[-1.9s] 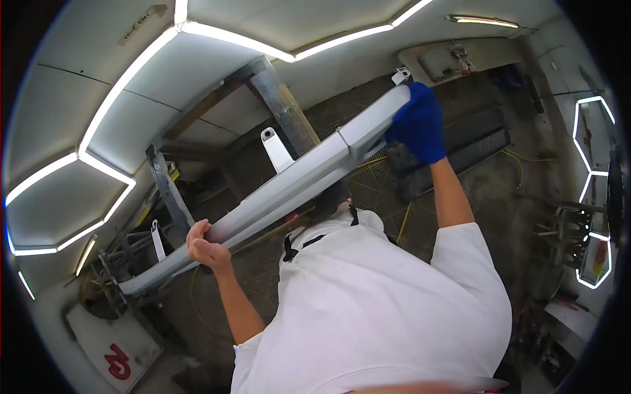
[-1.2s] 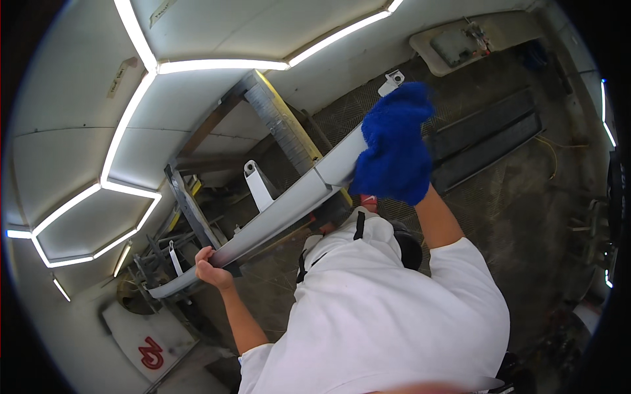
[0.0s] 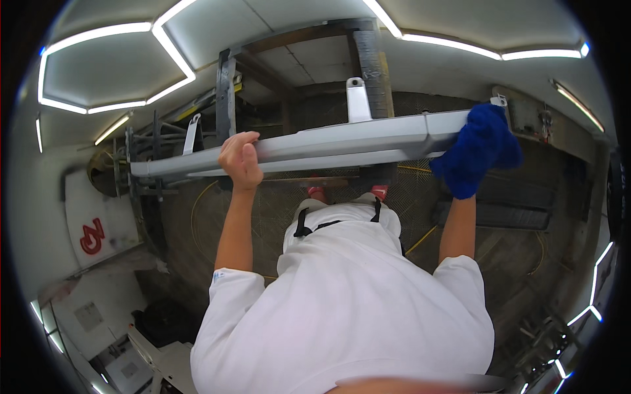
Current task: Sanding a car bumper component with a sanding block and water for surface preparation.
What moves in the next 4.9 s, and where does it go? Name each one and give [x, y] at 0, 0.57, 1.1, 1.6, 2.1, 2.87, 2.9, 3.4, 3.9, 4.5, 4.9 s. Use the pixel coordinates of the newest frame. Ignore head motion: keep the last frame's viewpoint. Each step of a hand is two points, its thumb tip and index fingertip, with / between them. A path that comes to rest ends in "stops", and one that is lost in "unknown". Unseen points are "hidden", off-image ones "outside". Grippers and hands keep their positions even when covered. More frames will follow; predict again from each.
silver car bumper grille frame: [301, 146] [273, 151] [285, 148] [261, 150] [215, 160] [167, 166] [165, 167] [163, 168] [160, 178] [176, 168] [201, 171]
blue microfiber cloth: [478, 150] [332, 158] [312, 172] [281, 173] [263, 176] [180, 186] [186, 186] [200, 166] [200, 186] [219, 153] [236, 158]
left hand: [249, 142]/[255, 135] [259, 144]/[268, 126] [177, 141]/[169, 134] [136, 187]/[140, 182] [136, 151]/[148, 144] [140, 160]/[143, 151] stops
right hand: [433, 145]/[449, 137] [295, 151]/[306, 135] [287, 174]/[292, 154] [268, 163]/[268, 148] [257, 163]/[254, 152] [179, 171]/[173, 159] [185, 168]/[180, 158] [204, 163]/[192, 138] [204, 178]/[194, 157] [216, 155]/[216, 137] [227, 146]/[231, 137]

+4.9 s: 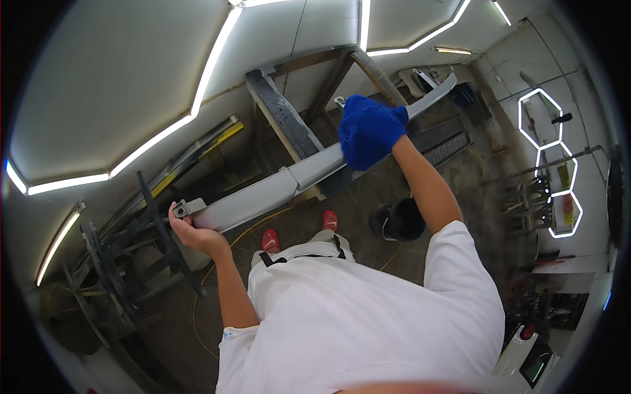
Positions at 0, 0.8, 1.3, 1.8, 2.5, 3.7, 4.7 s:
silver car bumper grille frame: [389, 124] [392, 127] [386, 129] [386, 124] [387, 116] [376, 117] [358, 104]
blue microfiber cloth: [370, 130] [394, 127] [385, 146] [394, 134] hidden [438, 84] [419, 216]
left hand: [172, 223]/[174, 201] [169, 221]/[172, 202] [168, 212]/[171, 193] [301, 167]/[298, 151] [345, 126]/[335, 136] [337, 121]/[325, 133] [319, 101]/[300, 118]
right hand: [351, 127]/[350, 119] [372, 134]/[367, 121] [354, 153]/[366, 136] [366, 142]/[382, 130] unknown

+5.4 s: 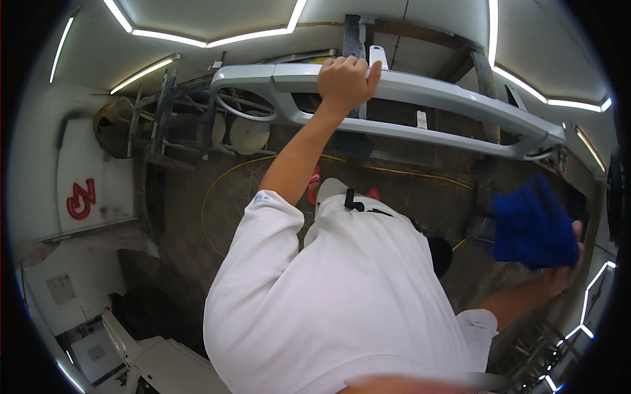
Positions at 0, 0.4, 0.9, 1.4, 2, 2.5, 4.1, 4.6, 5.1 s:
silver car bumper grille frame: [424, 92] [418, 96] [406, 89] [403, 87] [406, 70] [424, 82] [363, 11] [423, 81] [419, 80]
blue microfiber cloth: [532, 227] outside [343, 13] [347, 33] stops
dark gray sandpaper: [353, 146] [353, 146] [353, 146] [355, 148] [358, 149] [413, 182] [417, 244] [463, 204] [437, 114]
left hand: [376, 65]/[360, 73] [386, 78]/[372, 88] [386, 84]/[371, 95] [390, 86]/[374, 92] [379, 57]/[362, 68] [364, 55]/[348, 62] [284, 20]/[281, 19] [368, 47]/[360, 38] [385, 56]/[377, 42]
right hand: [559, 262]/[564, 232] [523, 19]/[514, 10] outside [370, 10]/[376, 7] [361, 153]/[377, 148] [413, 191]/[418, 182] [416, 242]/[415, 241] [461, 201]/[456, 197] [421, 119]/[434, 117]

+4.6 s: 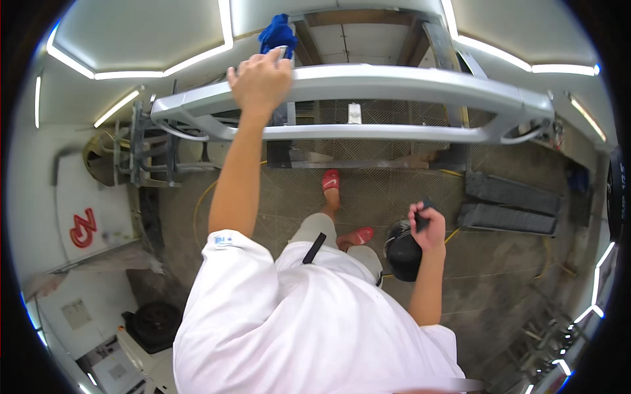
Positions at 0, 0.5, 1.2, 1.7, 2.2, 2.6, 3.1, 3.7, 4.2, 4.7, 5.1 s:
silver car bumper grille frame: [357, 82] [338, 87] [357, 80] [350, 81] [350, 82] [344, 87] stops
dark gray sandpaper: [423, 216] [386, 116] [390, 105] [374, 107] [380, 102] [380, 109] [377, 105] [371, 106] [369, 105] [371, 109] [373, 104]
left hand: [281, 61]/[277, 50] [296, 68]/[290, 52] [294, 62]/[289, 48] [291, 64]/[284, 53] [294, 61]/[287, 53] [291, 63]/[281, 57] [292, 62]/[281, 57] [298, 64]/[292, 51] [297, 63]/[290, 54] [290, 61]/[281, 55] [289, 63]/[281, 58]
right hand: [422, 212]/[417, 207] [366, 124]/[385, 118] [379, 96]/[380, 87] [360, 120]/[372, 110] [371, 109]/[377, 98] [368, 118]/[383, 113] [364, 120]/[378, 104] [362, 123]/[371, 98] [363, 121]/[378, 107] [359, 120]/[369, 112] [364, 114]/[368, 111]

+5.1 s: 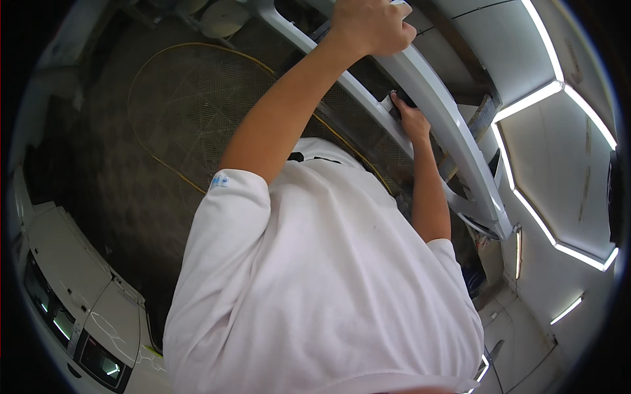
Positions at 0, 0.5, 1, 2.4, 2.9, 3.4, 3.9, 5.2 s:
left hand: [407, 24]/[400, 11] [409, 23]/[402, 11] [407, 25]/[399, 13] [397, 25]/[406, 10] [409, 25]/[408, 7] [405, 22]/[406, 4] [413, 28]/[416, 10] [410, 23]/[406, 8]
right hand: [390, 101]/[392, 100] [389, 93]/[401, 92] [387, 100]/[403, 94] [383, 106]/[393, 105] [383, 105]/[391, 107] [386, 108]/[392, 108] [387, 94]/[403, 93] [393, 95]/[405, 94]

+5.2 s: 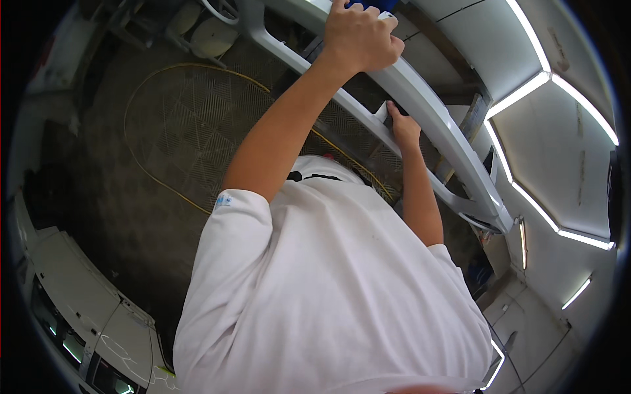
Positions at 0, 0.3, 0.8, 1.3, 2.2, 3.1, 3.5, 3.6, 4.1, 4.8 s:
right hand: [385, 104]/[397, 102] [388, 105]/[399, 103] [387, 98]/[397, 95] [378, 112]/[388, 113] [384, 117]/[395, 103] [386, 118]/[396, 110] [386, 112]/[396, 103] [384, 109]/[398, 102] [384, 113]/[390, 110] [380, 115]/[388, 111]

